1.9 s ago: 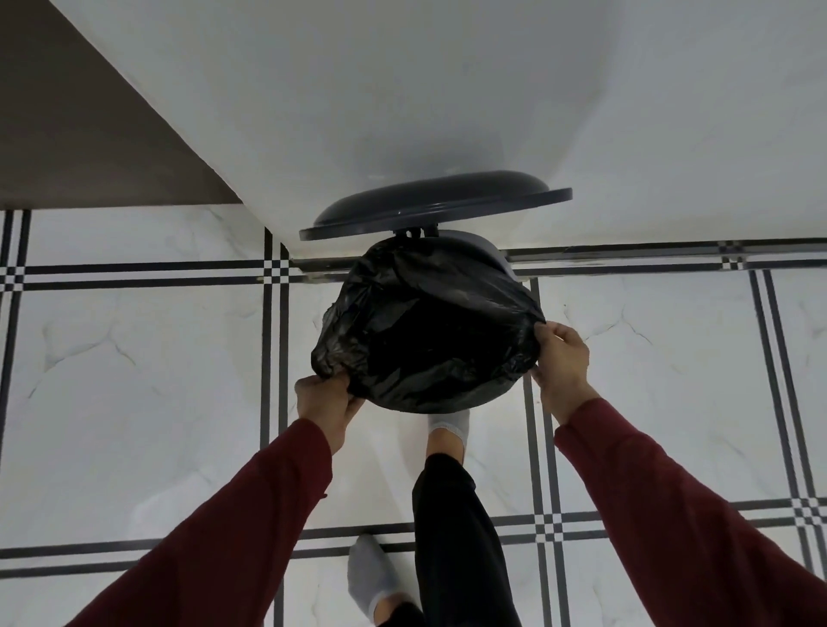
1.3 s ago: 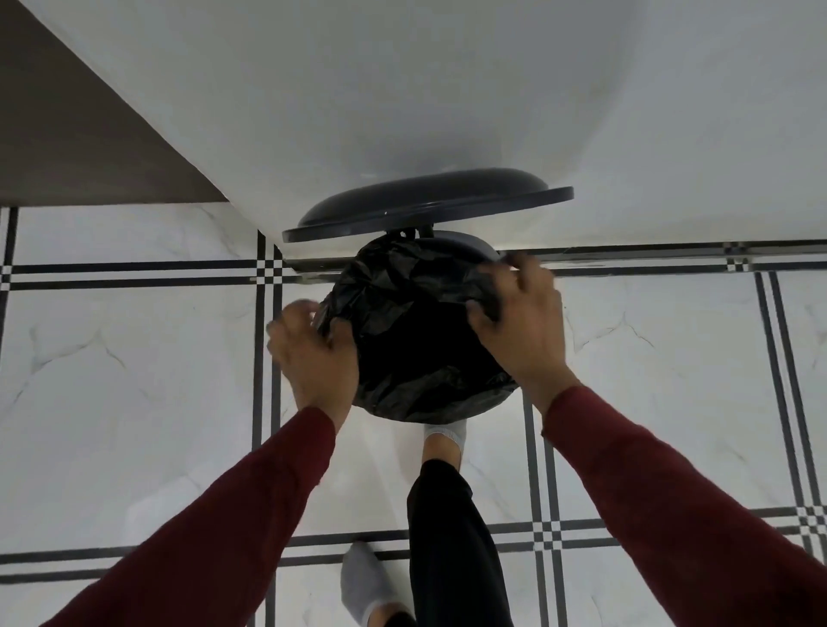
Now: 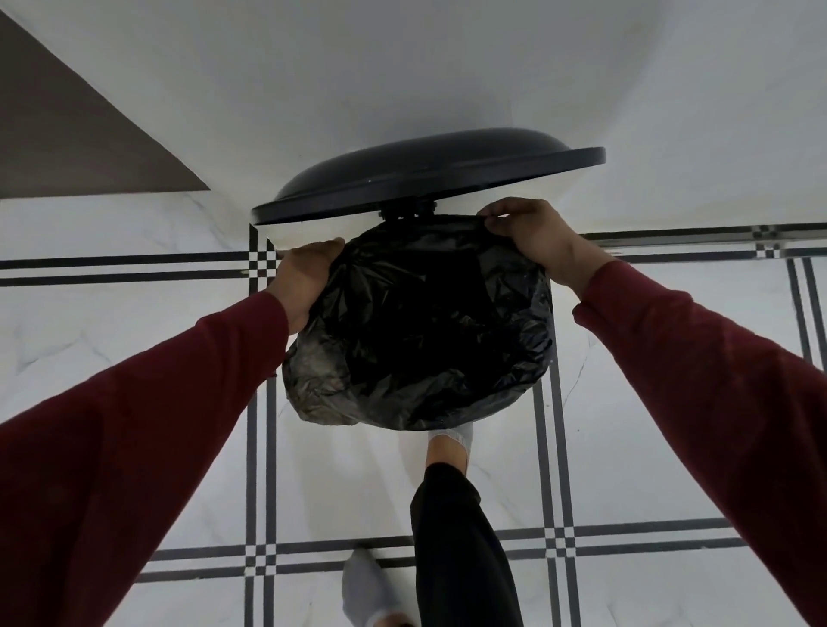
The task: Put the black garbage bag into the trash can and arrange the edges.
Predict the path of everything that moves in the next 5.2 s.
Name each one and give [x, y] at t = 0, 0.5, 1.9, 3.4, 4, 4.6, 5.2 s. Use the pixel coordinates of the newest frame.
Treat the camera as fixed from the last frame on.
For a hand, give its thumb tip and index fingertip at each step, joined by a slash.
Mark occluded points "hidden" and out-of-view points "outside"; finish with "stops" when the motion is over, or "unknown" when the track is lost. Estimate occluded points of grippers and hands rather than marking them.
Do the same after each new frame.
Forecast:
black garbage bag: [421, 323] [426, 323] [445, 307] [431, 320] stops
left hand: [343, 243]/[349, 250] [334, 248]/[342, 263] [373, 319]/[343, 281] [338, 246]/[348, 265] [330, 243]/[343, 268] [332, 243]/[344, 263] [335, 237]/[347, 265]
right hand: [490, 226]/[479, 224] [498, 235]/[489, 248] [397, 338]/[406, 330] [486, 216]/[480, 240] [483, 224]/[496, 249] [476, 207]/[480, 235] [468, 199]/[489, 233]

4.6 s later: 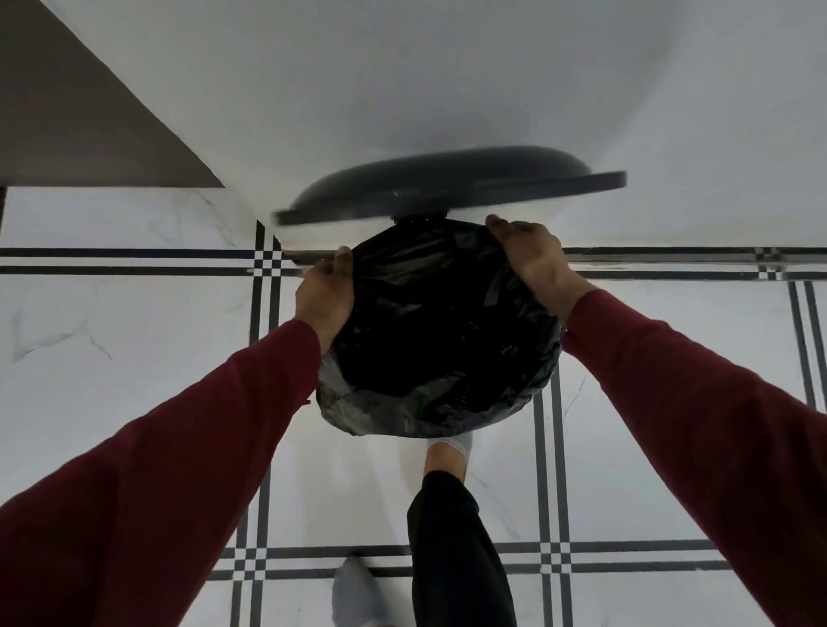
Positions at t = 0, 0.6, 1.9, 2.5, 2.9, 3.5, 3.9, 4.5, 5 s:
left hand: [343, 244]/[353, 265] [347, 238]/[356, 267] [358, 379]/[366, 370] [338, 375]/[367, 370] [366, 390]/[380, 387] [365, 386]/[385, 379] [388, 435]/[378, 394] [348, 398]/[367, 403] [335, 379]/[364, 382]
right hand: [488, 215]/[490, 244] [480, 207]/[498, 242] [545, 360]/[536, 357] [550, 352]/[526, 351] [535, 378]/[520, 367] [542, 380]/[521, 361] [520, 417]/[508, 367] [529, 385]/[522, 375] [544, 384]/[528, 376]

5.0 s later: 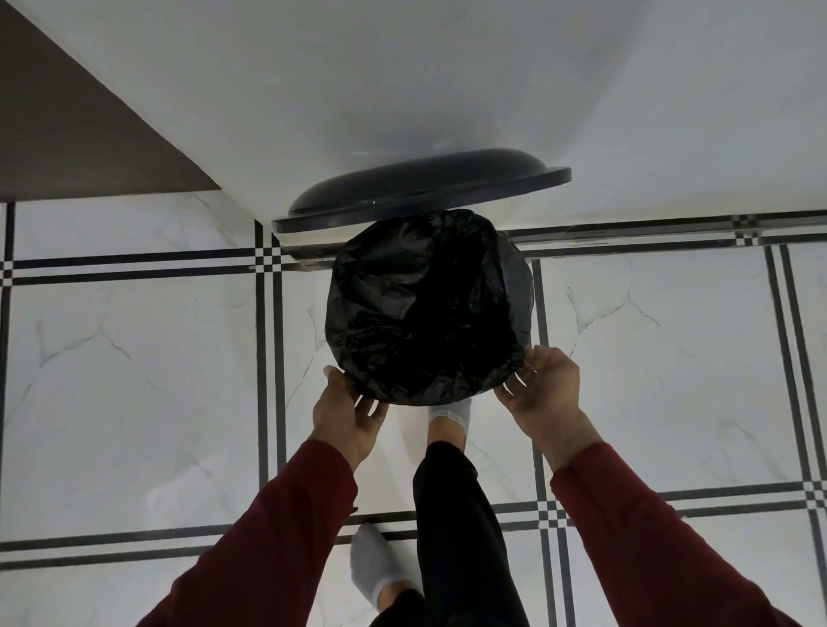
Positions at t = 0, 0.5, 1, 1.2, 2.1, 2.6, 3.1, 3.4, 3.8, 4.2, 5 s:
left hand: [339, 361]/[365, 362] [343, 350]/[360, 348] [336, 324]/[368, 328] [332, 337]/[359, 340] [341, 353]/[367, 353] [324, 280]/[341, 291] [339, 277]/[353, 280] [336, 280]/[351, 280] [324, 240]/[327, 249] [340, 236]/[348, 246] [370, 233]/[362, 253]
right hand: [527, 353]/[512, 347] [530, 335]/[502, 328] [530, 309]/[494, 312] [534, 323]/[515, 330] [525, 337]/[494, 333] [520, 246]/[512, 271] [499, 233]/[490, 255] [494, 225]/[487, 247] [498, 206]/[501, 224] [456, 202]/[464, 221] [455, 195]/[461, 218]

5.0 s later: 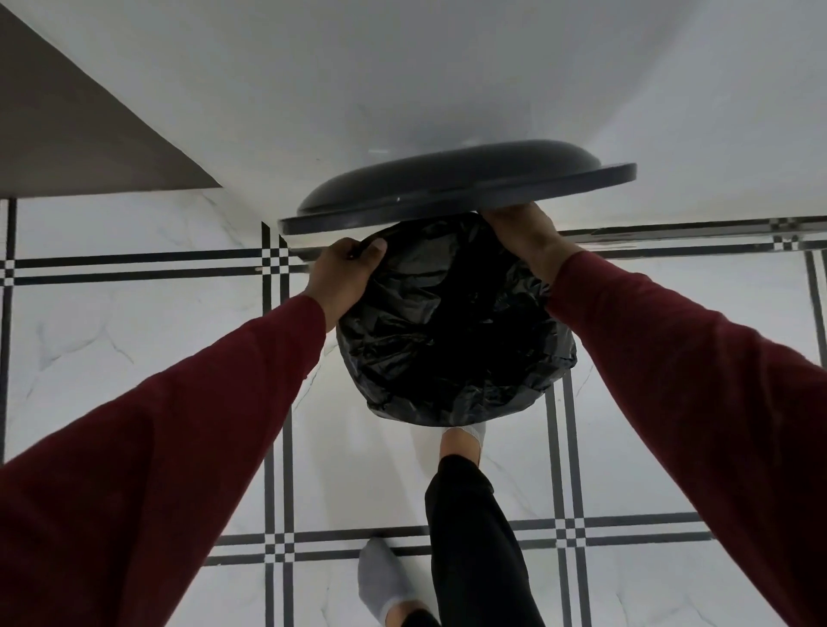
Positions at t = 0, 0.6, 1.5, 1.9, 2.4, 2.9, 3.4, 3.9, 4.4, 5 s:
left hand: [383, 238]/[374, 259] [408, 347]/[409, 312] [391, 345]/[372, 271] [388, 337]/[377, 274] [374, 246]/[382, 239] [372, 228]/[372, 263] [358, 238]/[375, 257] [348, 263]/[366, 278] [346, 252]/[362, 268] [347, 245]/[358, 238]
right hand: [477, 197]/[482, 222] [462, 339]/[465, 327] [425, 329]/[441, 303] [432, 329]/[431, 327] [506, 234]/[498, 238] [502, 204]/[505, 228] [519, 232]/[525, 233] [513, 226]/[512, 245] [508, 229]/[498, 247] [512, 204]/[508, 224]

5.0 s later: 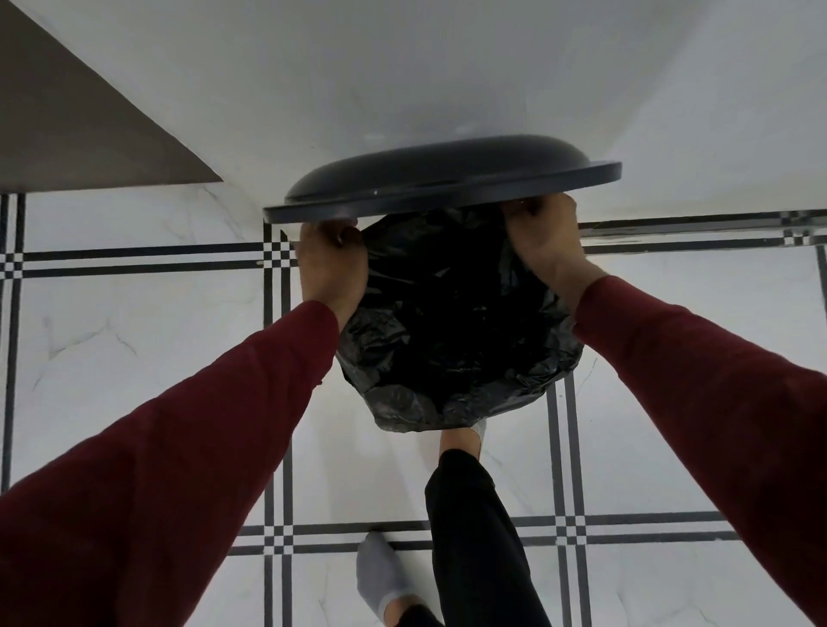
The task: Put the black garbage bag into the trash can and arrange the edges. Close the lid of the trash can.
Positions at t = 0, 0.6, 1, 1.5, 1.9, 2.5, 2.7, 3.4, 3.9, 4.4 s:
black garbage bag: [457, 318] [457, 318] [452, 330] [455, 322] [453, 316] [450, 318] [449, 317] [444, 316] [432, 351] [432, 351]
dark gray trash can lid: [442, 178] [442, 178] [442, 178] [442, 178] [442, 178] [442, 178] [442, 178] [442, 178] [442, 178] [449, 210]
left hand: [345, 235]/[356, 228] [334, 243]/[347, 247] [346, 354]/[368, 351] [374, 421]/[368, 361] [375, 393]/[371, 371] [368, 358]/[377, 355] [355, 357]/[375, 354] [338, 341]/[373, 341] [294, 306]/[272, 316] [458, 280]/[438, 196]
right hand: [511, 194]/[508, 214] [535, 194]/[525, 221] [553, 328]/[539, 330] [555, 383]/[542, 346] [533, 365]/[526, 358] [535, 350]/[513, 335] [556, 343]/[529, 340] [562, 330]/[523, 329] [622, 315]/[623, 313] [477, 250]/[480, 197]

